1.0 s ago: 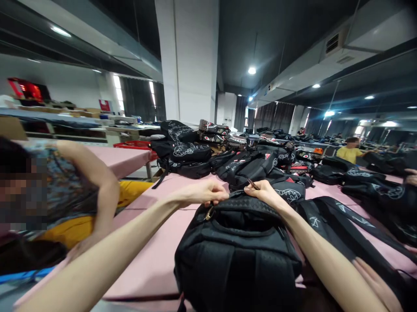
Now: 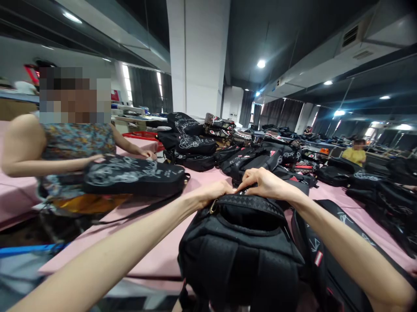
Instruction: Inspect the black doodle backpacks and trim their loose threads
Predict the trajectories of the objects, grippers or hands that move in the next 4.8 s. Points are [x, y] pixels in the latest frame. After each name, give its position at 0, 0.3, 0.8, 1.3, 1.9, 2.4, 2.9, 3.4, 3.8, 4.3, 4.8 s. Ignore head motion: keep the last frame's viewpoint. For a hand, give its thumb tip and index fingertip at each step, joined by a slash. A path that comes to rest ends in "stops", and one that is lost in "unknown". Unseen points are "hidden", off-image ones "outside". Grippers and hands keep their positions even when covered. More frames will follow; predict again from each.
black doodle backpack: [242, 256] [241, 256] [240, 245] [242, 252] [240, 250] [225, 264] outside [214, 307] [212, 306] [213, 301] [210, 307]
small black thread snips: hidden hidden hidden [280, 190] [286, 235] [265, 228] [253, 225] [252, 263] [250, 264] [221, 265] [222, 265]
left hand: [238, 194]/[234, 202] [240, 196]/[231, 200] [241, 185]/[236, 190] [245, 197]/[238, 208] [237, 185]/[238, 180] [214, 250]/[214, 249] [222, 231]/[224, 231] [214, 282]/[217, 279] [205, 256]/[203, 240] [210, 279]/[208, 264] [214, 277]/[212, 263]
right hand: [244, 193]/[236, 192] [243, 194]/[235, 195] [260, 185]/[255, 176] [265, 196]/[261, 193] [276, 221]/[277, 227] unknown

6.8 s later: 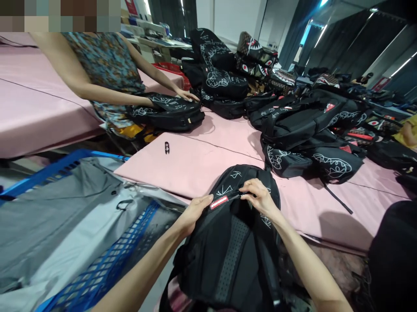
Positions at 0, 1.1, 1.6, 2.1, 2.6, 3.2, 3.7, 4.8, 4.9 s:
small black thread snips: [237, 194] [232, 194] [233, 195] [231, 200] [231, 204] [228, 209] [243, 203] [238, 203] [238, 203]
left hand: [218, 198]/[220, 201] [217, 196]/[221, 200] [218, 196]/[223, 201] [222, 198]/[223, 204] [226, 200]/[223, 209] [226, 201]/[226, 211] [224, 224]/[231, 209] [221, 226]/[230, 213] [221, 226]/[230, 213]
right hand: [241, 196]/[240, 192] [236, 197]/[233, 193] [238, 197]/[235, 193] [235, 202]/[232, 198] [236, 207]/[233, 203] [233, 214]/[228, 211] [247, 202]/[244, 200] [242, 204]/[239, 201] [241, 205]/[238, 201]

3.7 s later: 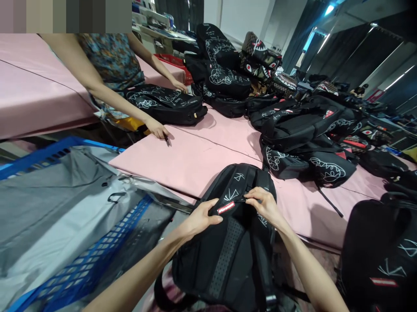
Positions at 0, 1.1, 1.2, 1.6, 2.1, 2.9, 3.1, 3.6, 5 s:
black doodle backpack: [228, 236] [229, 234] [229, 234] [229, 234] [227, 234] [223, 243] [223, 248] [222, 258] [247, 206]
small black thread snips: [242, 200] [237, 201] [237, 200] [237, 202] [234, 201] [232, 211] [251, 206] [255, 222] [290, 180]
left hand: [222, 220]/[230, 206] [220, 222]/[228, 210] [220, 222]/[229, 210] [220, 221]/[228, 211] [221, 220]/[229, 211] [229, 222]/[235, 213] [237, 226]/[244, 205] [248, 237]/[252, 212] [271, 158]/[272, 155]
right hand: [246, 199]/[243, 198] [241, 202]/[238, 199] [240, 202]/[237, 199] [240, 202]/[237, 198] [237, 204]/[234, 199] [239, 210]/[236, 207] [255, 212]/[253, 206] [258, 226]/[254, 221] [292, 181]/[292, 177]

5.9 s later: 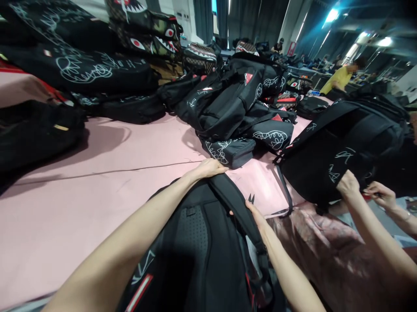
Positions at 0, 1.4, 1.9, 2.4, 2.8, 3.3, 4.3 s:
black doodle backpack: [199, 251] [195, 262] [192, 289] outside [193, 297] [175, 281] [181, 294]
small black thread snips: [251, 200] [249, 184] [276, 245] [282, 269] [253, 283] [240, 238] [202, 254]
left hand: [229, 169]/[216, 176] [228, 184]/[215, 192] unknown
right hand: [246, 200]/[236, 206] [237, 188]/[235, 193] [263, 252]/[272, 257] [268, 282]/[277, 281] [244, 295]/[242, 291] [229, 243]/[233, 225] [195, 243]/[202, 247]

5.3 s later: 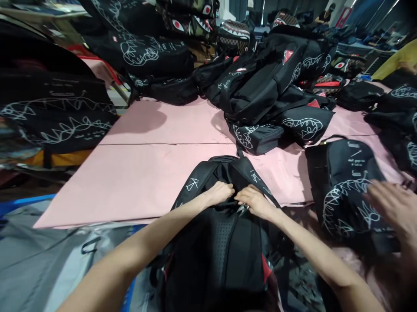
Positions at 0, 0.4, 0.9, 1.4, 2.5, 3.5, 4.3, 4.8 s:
black doodle backpack: [222, 238] [220, 239] [215, 242] [212, 242] [223, 196] [219, 198] stops
small black thread snips: [242, 208] [237, 180] [235, 181] [262, 216] [277, 219] [274, 221] [277, 225] [241, 249]
left hand: [230, 194]/[230, 197] [221, 192]/[224, 194] [218, 187]/[222, 188] [177, 235]/[178, 218] [185, 208]/[178, 198] [221, 245]/[221, 244] [223, 240]/[221, 231] [222, 235]/[224, 232]
right hand: [241, 201]/[234, 200] [238, 185]/[239, 178] [232, 186]/[231, 187] [243, 227]/[241, 216] [267, 219]/[274, 212] [271, 219]/[269, 220] [269, 225]/[274, 215] [239, 247]/[238, 245]

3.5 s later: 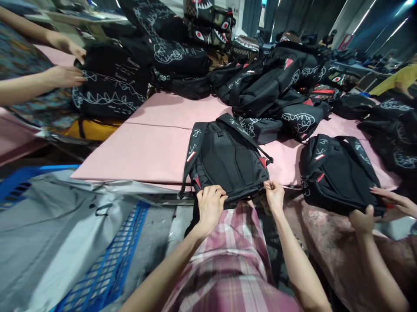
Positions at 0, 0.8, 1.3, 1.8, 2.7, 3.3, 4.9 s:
small black thread snips: [269, 185] [271, 188] [241, 201] [236, 198] [241, 196] [239, 202] [249, 194]
right hand: [267, 183]/[265, 186] [265, 186]/[270, 182] [239, 199]/[238, 199] [246, 197]/[235, 203] [245, 200]/[243, 197] [241, 203]/[239, 200] [243, 191]/[242, 201]

